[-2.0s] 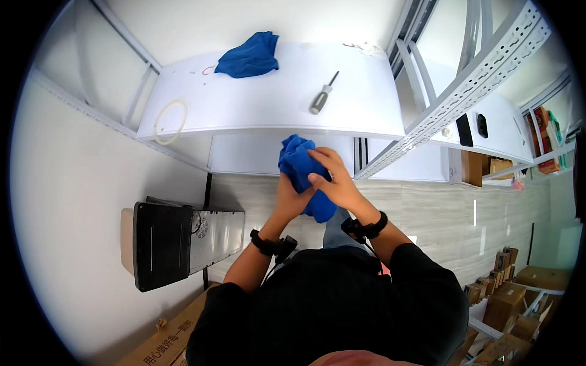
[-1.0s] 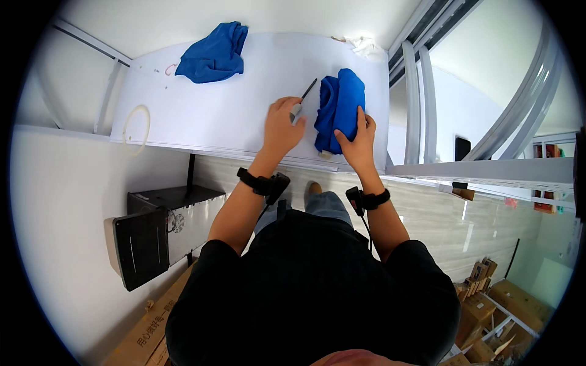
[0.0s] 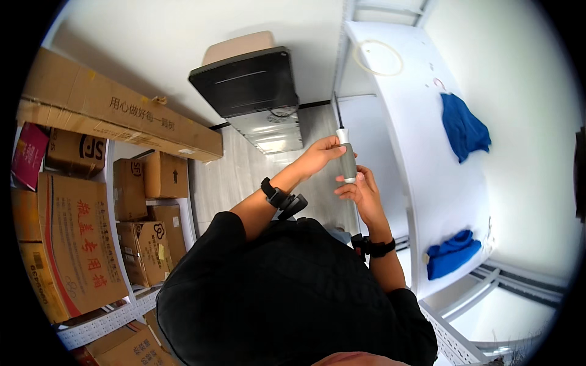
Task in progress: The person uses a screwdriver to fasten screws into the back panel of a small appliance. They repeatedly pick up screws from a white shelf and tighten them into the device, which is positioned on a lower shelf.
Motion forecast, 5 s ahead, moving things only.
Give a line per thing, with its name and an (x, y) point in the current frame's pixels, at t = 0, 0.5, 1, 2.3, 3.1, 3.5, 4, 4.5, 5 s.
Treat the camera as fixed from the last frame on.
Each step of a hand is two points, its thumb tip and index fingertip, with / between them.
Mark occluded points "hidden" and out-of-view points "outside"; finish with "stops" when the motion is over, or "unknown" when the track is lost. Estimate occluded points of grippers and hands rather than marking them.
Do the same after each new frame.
gray-handled screwdriver: (345, 146) (246, 95) (227, 90) (227, 87) (220, 88) (225, 90) (224, 89) (220, 89) (225, 91)
left hand: (345, 147)/(351, 151) (261, 96)/(270, 101) (245, 76)/(254, 74) (248, 73)/(253, 80) (243, 84)/(254, 80) (247, 89)/(256, 83) (244, 87)/(254, 80) (240, 88)/(252, 78) (244, 94)/(256, 80)
right hand: (360, 172)/(352, 167) (268, 112)/(268, 114) (248, 110)/(246, 112) (238, 113)/(251, 103) (237, 106)/(246, 104) (242, 109)/(251, 105) (238, 107)/(250, 103) stops

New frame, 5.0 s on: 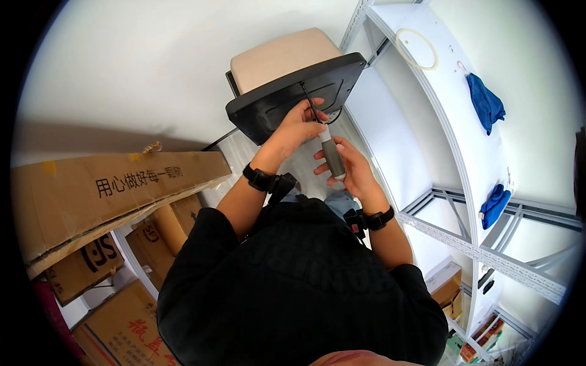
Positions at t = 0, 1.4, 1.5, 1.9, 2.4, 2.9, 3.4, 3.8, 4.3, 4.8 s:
gray-handled screwdriver: (326, 137) (353, 153) (373, 156) (444, 181) (470, 185) (472, 182) (463, 164) (394, 128) (377, 113) (373, 109)
small black screw: (301, 83) (330, 100) (356, 105) (450, 131) (471, 133) stops
left hand: (322, 126)/(323, 103) (322, 95)/(332, 97) (348, 100)/(356, 103) (446, 125)/(446, 127) (468, 135)/(467, 133) (468, 134)/(468, 132) (460, 119)/(458, 119) (371, 91)/(375, 91) (353, 71)/(359, 69) (348, 67)/(355, 66)
right hand: (336, 149)/(326, 139) (368, 168)/(358, 153) (387, 171)/(377, 159) (452, 191)/(444, 184) (474, 195)/(468, 189) (475, 191)/(470, 185) (467, 175)/(462, 168) (413, 142)/(401, 130) (394, 128)/(382, 119) (391, 123)/(379, 115)

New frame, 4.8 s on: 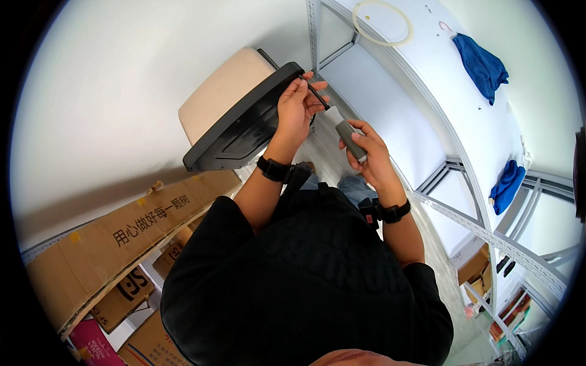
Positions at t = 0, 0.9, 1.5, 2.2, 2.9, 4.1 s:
gray-handled screwdriver: (337, 119) (330, 122) (331, 123) (334, 121) (334, 121) (405, 152)
small black screw: (299, 76) (296, 76) (296, 77) (298, 76) (297, 77) (384, 99)
left hand: (302, 81)/(312, 75) (307, 82)/(316, 80) (308, 87)/(314, 80) (306, 85)/(310, 77) (306, 86)/(311, 77) (377, 93)/(384, 96)
right hand: (356, 133)/(346, 123) (342, 138)/(338, 124) (348, 128)/(330, 128) (352, 127)/(333, 124) (350, 128)/(338, 120) (413, 166)/(407, 153)

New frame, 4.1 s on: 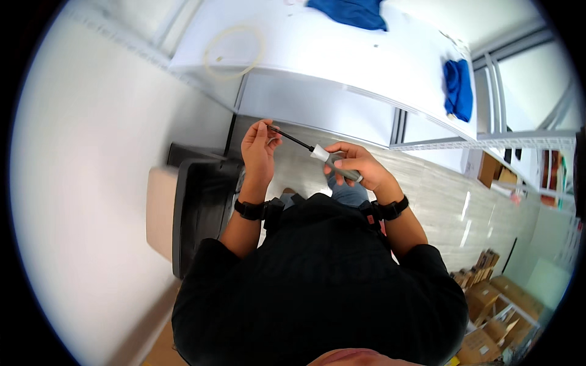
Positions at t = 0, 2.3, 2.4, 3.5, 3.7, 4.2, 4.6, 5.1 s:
gray-handled screwdriver: (320, 154) (279, 161) (276, 165) (261, 176) stops
small black screw: (267, 125) (401, 57) stops
left hand: (261, 124)/(269, 121) (242, 157)/(248, 151) (240, 160)/(245, 155) (228, 167)/(230, 160) (228, 166)/(230, 160) (227, 167)/(230, 162) (232, 163)/(236, 166) (240, 166)/(243, 162)
right hand: (335, 162)/(325, 151) (299, 161)/(292, 161) (295, 164)/(289, 164) (277, 175)/(271, 176) (278, 174)/(271, 175) (274, 179)/(270, 174) (273, 185)/(267, 171) (271, 185)/(267, 170)

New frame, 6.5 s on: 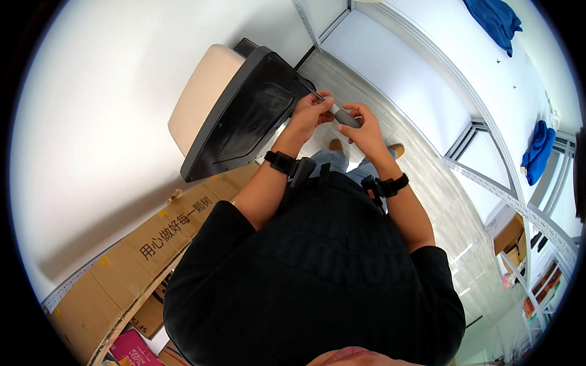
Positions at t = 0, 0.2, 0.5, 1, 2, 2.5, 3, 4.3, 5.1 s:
gray-handled screwdriver: (333, 108) (334, 110) (333, 110) (333, 110) (333, 109) (332, 110) (331, 111) (348, 117) (502, 157)
small black screw: (299, 81) (298, 79) (299, 82) (300, 82) (300, 80) (300, 80) (299, 78) (313, 76) (547, 112)
left hand: (330, 99)/(330, 95) (325, 99)/(327, 91) (331, 100)/(329, 93) (331, 100)/(328, 94) (329, 100)/(329, 92) (328, 100)/(328, 91) (329, 100)/(327, 89) (307, 80)/(318, 76) (496, 87)/(493, 87)
right hand: (343, 122)/(345, 108) (347, 120)/(344, 112) (342, 122)/(343, 110) (340, 123)/(343, 109) (339, 124)/(341, 112) (341, 125)/(342, 112) (342, 121)/(340, 114) (362, 129)/(357, 119) (502, 172)/(502, 161)

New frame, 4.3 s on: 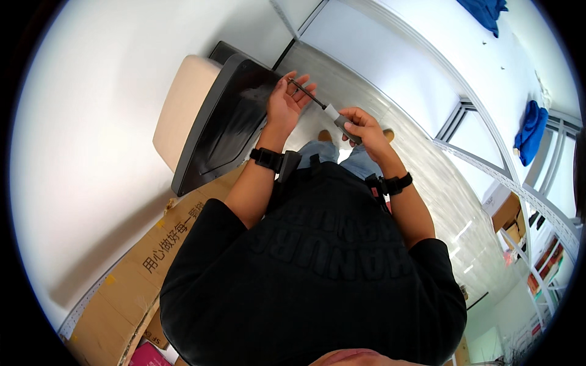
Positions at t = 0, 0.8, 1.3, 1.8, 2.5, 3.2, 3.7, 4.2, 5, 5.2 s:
gray-handled screwdriver: (331, 113) (493, 141) (496, 129) (497, 126) (298, 153) (229, 204) (223, 203) stops
small black screw: (288, 79) (538, 96) (533, 94) (525, 101) (503, 118) hidden hidden hidden hidden hidden
left hand: (286, 79)/(297, 73) (483, 70)/(480, 71) (489, 80)/(489, 77) (488, 78)/(490, 63) (247, 134)/(254, 123) (193, 179)/(196, 165) (190, 177)/(194, 165) (196, 178)/(199, 167) stops
right hand: (346, 124)/(341, 114) (494, 156)/(493, 145) (498, 142)/(496, 133) (498, 141)/(496, 129) (317, 166)/(306, 145) (241, 220)/(232, 204) (234, 220)/(227, 203) (230, 224)/(224, 199) (229, 222)/(226, 204) (233, 218)/(230, 199)

